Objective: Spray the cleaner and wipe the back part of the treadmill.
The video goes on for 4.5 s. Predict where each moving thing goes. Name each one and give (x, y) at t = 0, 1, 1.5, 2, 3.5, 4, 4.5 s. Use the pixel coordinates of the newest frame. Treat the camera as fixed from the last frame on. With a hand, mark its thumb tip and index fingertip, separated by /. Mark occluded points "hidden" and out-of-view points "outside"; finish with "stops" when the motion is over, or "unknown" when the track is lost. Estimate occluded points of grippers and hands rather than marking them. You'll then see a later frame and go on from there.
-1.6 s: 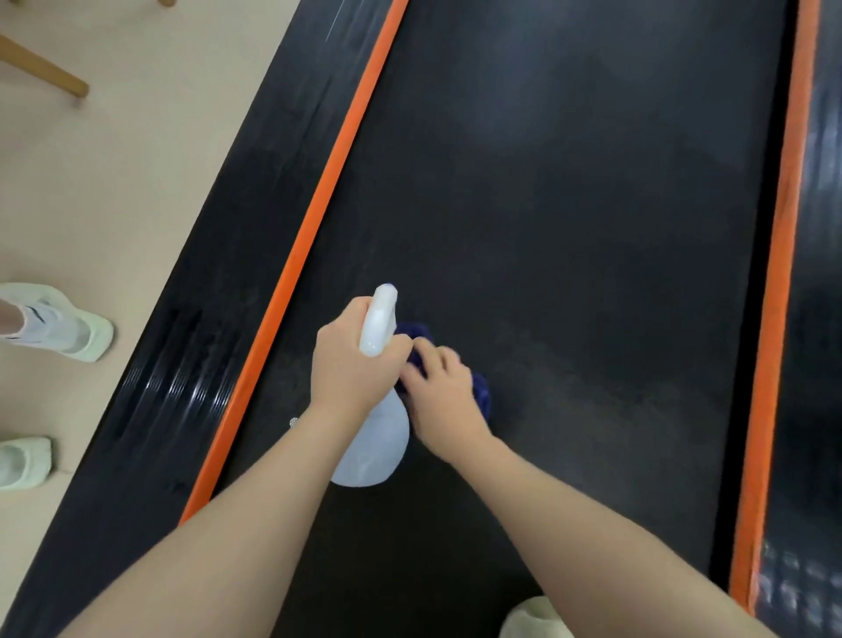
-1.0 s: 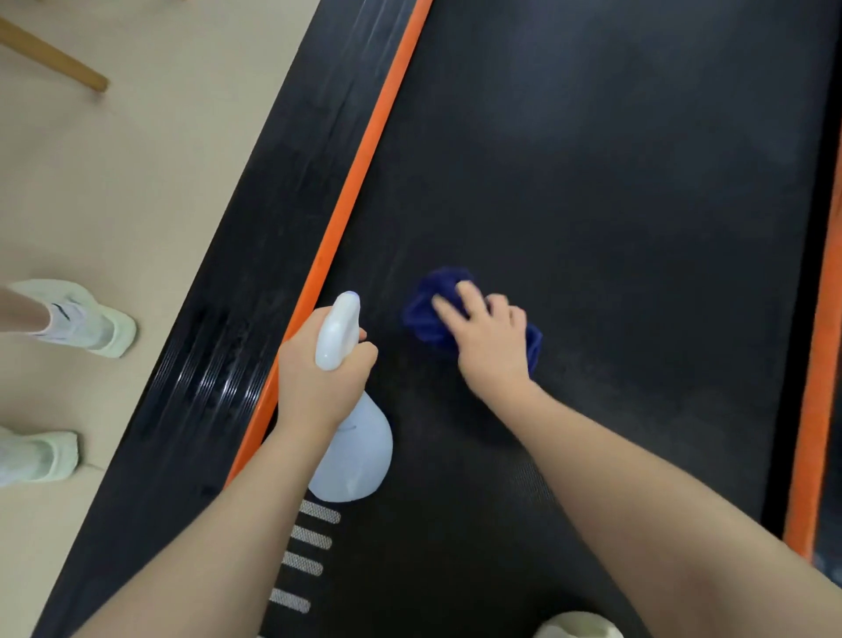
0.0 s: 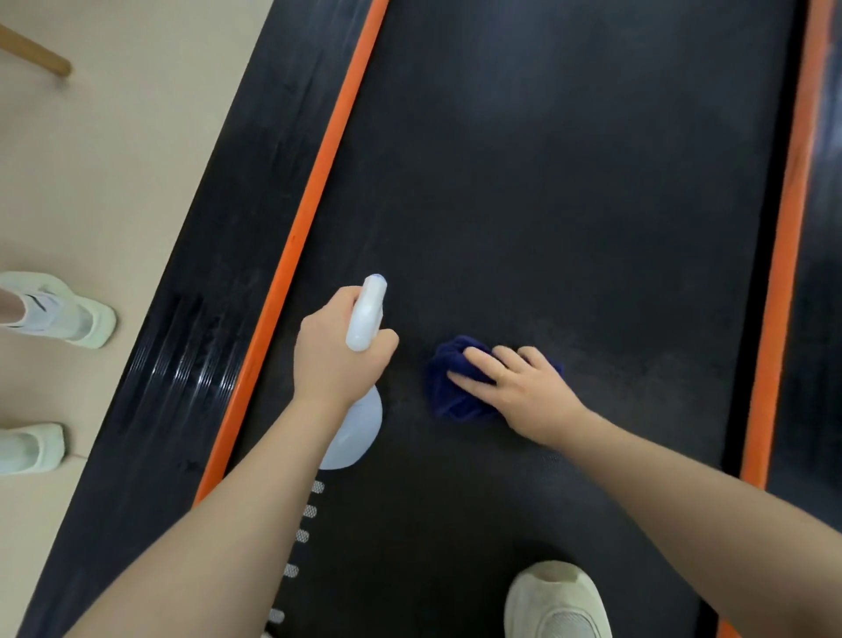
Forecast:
translucent white spray bottle: (355, 392) (431, 394) (448, 399) (472, 440) (553, 418) (588, 397) (587, 397)
dark blue cloth: (482, 379) (554, 327) (532, 402) (672, 402) (599, 428) (694, 362) (702, 344)
left hand: (382, 329)/(375, 308) (468, 335)/(477, 314) (519, 362)/(518, 334) (558, 436)/(558, 424) (611, 352)/(611, 344) (629, 321)/(625, 320) (628, 329)/(621, 328)
right hand: (500, 392)/(456, 369) (541, 339)/(539, 308) (520, 408)/(507, 376) (684, 379)/(669, 355) (593, 452)/(579, 404) (698, 373)/(691, 339) (703, 363)/(709, 325)

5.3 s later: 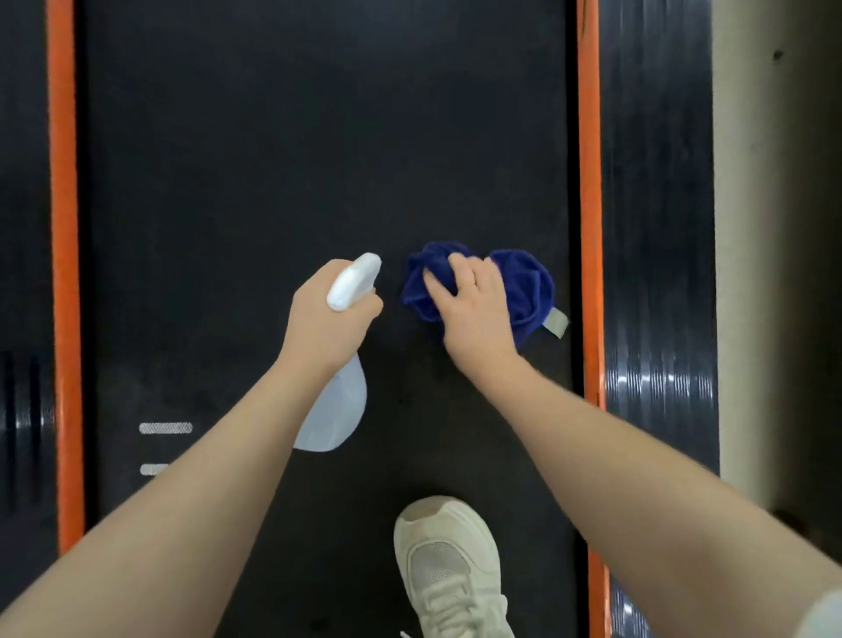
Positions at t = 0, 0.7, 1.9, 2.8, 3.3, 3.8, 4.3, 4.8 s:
translucent white spray bottle: (338, 372) (351, 372) (347, 384) (321, 420) (315, 428) (307, 433) (220, 505) (159, 531)
dark blue cloth: (482, 287) (511, 280) (523, 390) (442, 322) (480, 312) (512, 309) (373, 400) (297, 390)
left hand: (369, 296)/(371, 274) (388, 301)/(391, 284) (385, 312)/(384, 284) (353, 343)/(351, 315) (346, 349)/(340, 319) (330, 356)/(324, 328) (243, 433)/(245, 393) (158, 451)/(146, 422)
right hand: (454, 304)/(438, 279) (505, 295)/(490, 248) (530, 428)/(513, 369) (449, 330)/(418, 307) (482, 325)/(460, 287) (510, 326)/(501, 277) (383, 421)/(355, 395) (291, 404)/(261, 355)

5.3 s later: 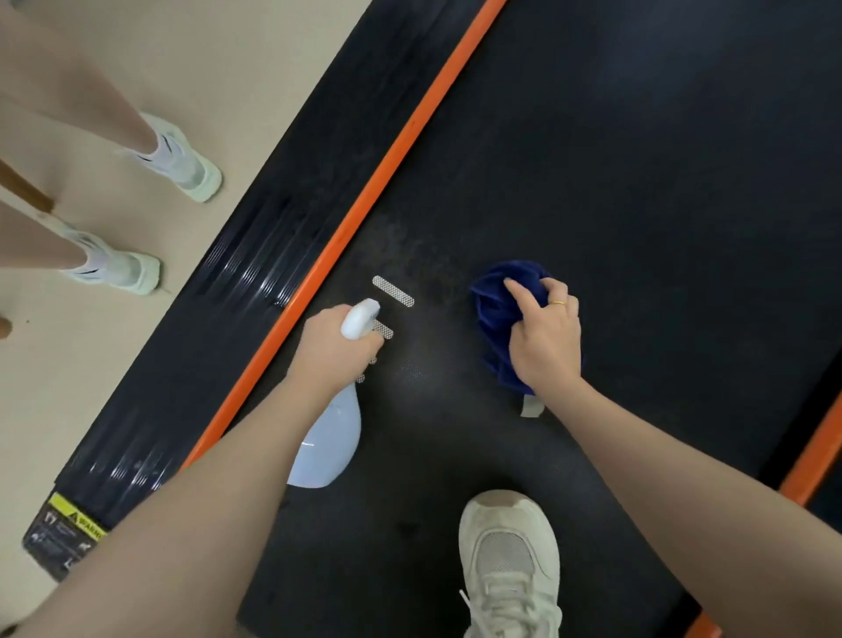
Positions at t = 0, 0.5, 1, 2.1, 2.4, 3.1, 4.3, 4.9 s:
translucent white spray bottle: (333, 408) (305, 364) (285, 317) (285, 316) (293, 318) (296, 322) (319, 325) (306, 310)
dark blue cloth: (517, 320) (485, 315) (399, 296) (393, 319) (428, 270) (411, 276) (474, 328) (506, 240)
left hand: (374, 330)/(369, 326) (339, 297)/(341, 292) (311, 267)/(306, 234) (307, 264)/(305, 239) (315, 268)/(311, 236) (325, 276)/(324, 242) (356, 288)/(362, 244) (334, 270)/(338, 235)
right hand: (529, 318)/(515, 275) (498, 311)/(501, 272) (388, 304)/(377, 266) (371, 304)/(382, 278) (411, 269)/(422, 240) (395, 264)/(398, 228) (467, 315)/(474, 277) (499, 235)/(501, 204)

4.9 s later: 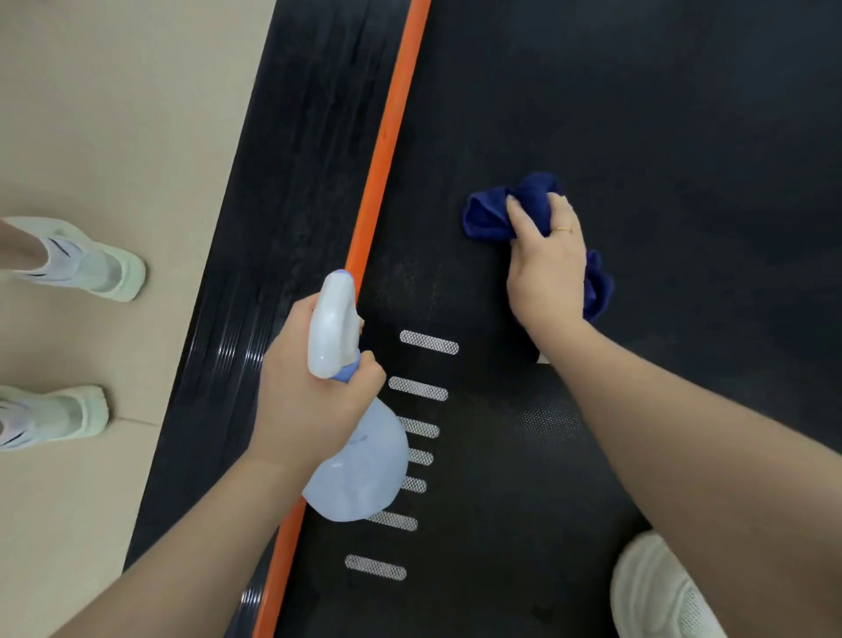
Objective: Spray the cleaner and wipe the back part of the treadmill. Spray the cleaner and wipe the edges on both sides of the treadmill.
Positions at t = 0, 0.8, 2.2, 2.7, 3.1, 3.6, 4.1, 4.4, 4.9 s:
translucent white spray bottle: (353, 421) (272, 463) (193, 620) (398, 613) (594, 595) (649, 628) (698, 549) (641, 515) (638, 497)
dark blue cloth: (533, 237) (377, 301) (283, 296) (560, 416) (796, 495) outside (815, 409) (763, 391) (655, 402)
left hand: (368, 354)/(356, 305) (266, 365)/(272, 354) (220, 528)/(239, 460) (445, 505)/(456, 460) (634, 503)/(637, 476) (720, 570)/(712, 545) (761, 464)/(757, 434) (693, 443)/(656, 396) (680, 450)/(685, 397)
right hand: (525, 234)/(513, 198) (395, 283)/(362, 249) (303, 312)/(261, 296) (589, 428)/(546, 374) (828, 501)/(800, 444) outside (808, 413)/(807, 371) (763, 406)/(733, 367) (585, 402)/(598, 358)

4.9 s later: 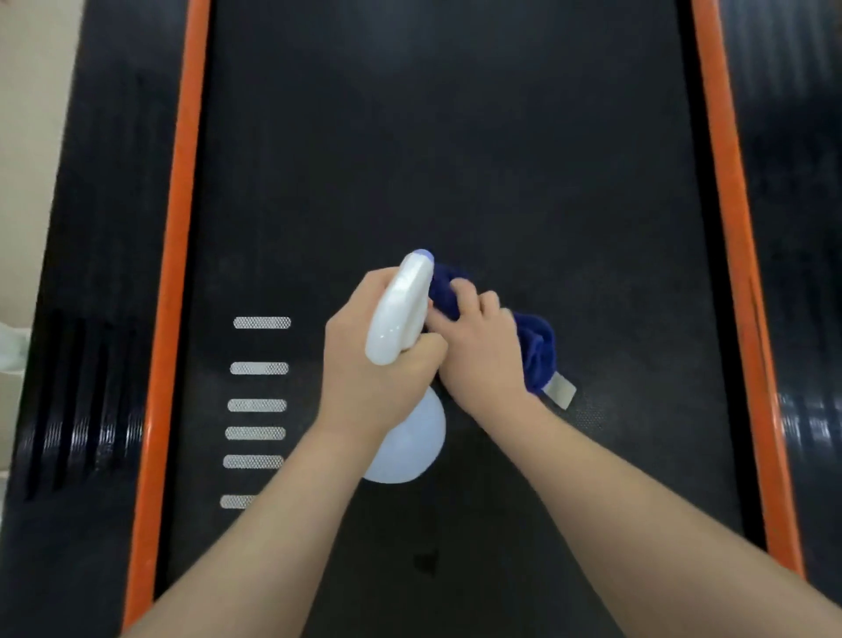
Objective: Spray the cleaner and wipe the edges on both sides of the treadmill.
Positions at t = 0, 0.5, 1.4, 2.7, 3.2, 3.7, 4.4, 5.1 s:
translucent white spray bottle: (404, 392) (392, 414) (400, 421) (531, 411) (537, 445) (532, 459) (527, 448) (526, 552)
dark blue cloth: (493, 326) (502, 366) (543, 297) (661, 276) (628, 340) (608, 397) (653, 309) (778, 421)
left hand: (429, 338)/(429, 291) (414, 355)/(424, 301) (433, 363)/(445, 301) (608, 336)/(577, 311) (592, 393)/(602, 327) (567, 408)/(587, 357) (577, 382)/(600, 351) (594, 480)/(592, 463)
right hand: (437, 346)/(425, 298) (431, 385)/(404, 368) (516, 302)/(505, 284) (641, 283)/(648, 272) (593, 341)/(602, 327) (576, 414)/(554, 388) (641, 306)/(635, 286) (831, 393)/(787, 365)

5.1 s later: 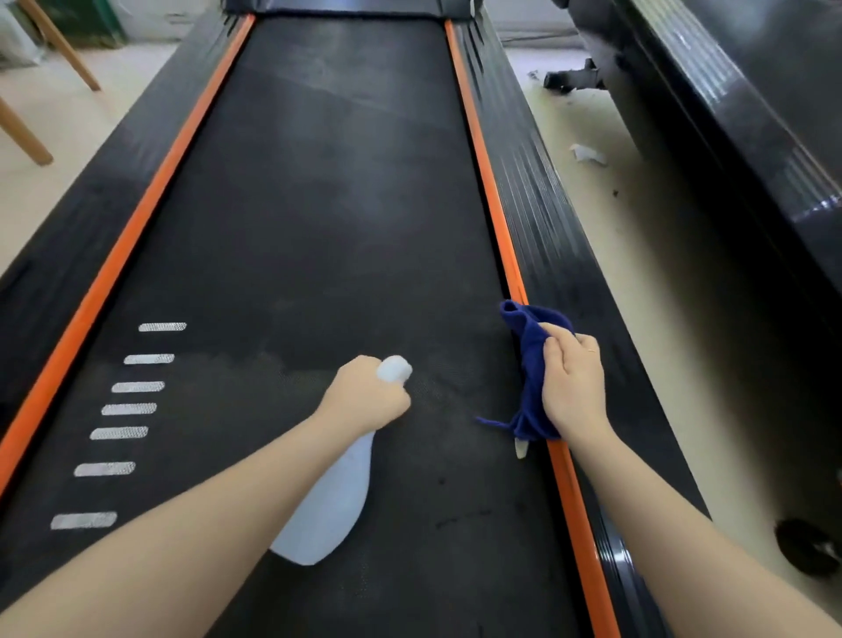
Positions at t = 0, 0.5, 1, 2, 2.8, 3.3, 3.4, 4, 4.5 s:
translucent white spray bottle: (339, 470) (353, 384) (343, 380) (307, 397) (312, 459) (187, 530) (126, 559) (34, 553) outside
dark blue cloth: (537, 366) (466, 331) (463, 289) (422, 413) (461, 426) (345, 479) (349, 463) (259, 411) (265, 392)
left hand: (392, 401)/(395, 393) (379, 320)/(381, 303) (370, 322)/(387, 295) (328, 345)/(347, 315) (344, 411)/(367, 372) (235, 459)/(253, 434) (178, 477)/(199, 449) (80, 449)/(81, 450) (25, 402)/(15, 400)
right hand: (553, 333)/(532, 324) (470, 342)/(459, 324) (459, 284)/(451, 271) (395, 431)/(370, 413) (441, 440)/(439, 420) (322, 498)/(299, 483) (334, 471)/(312, 462) (248, 394)/(244, 371) (259, 371)/(261, 351)

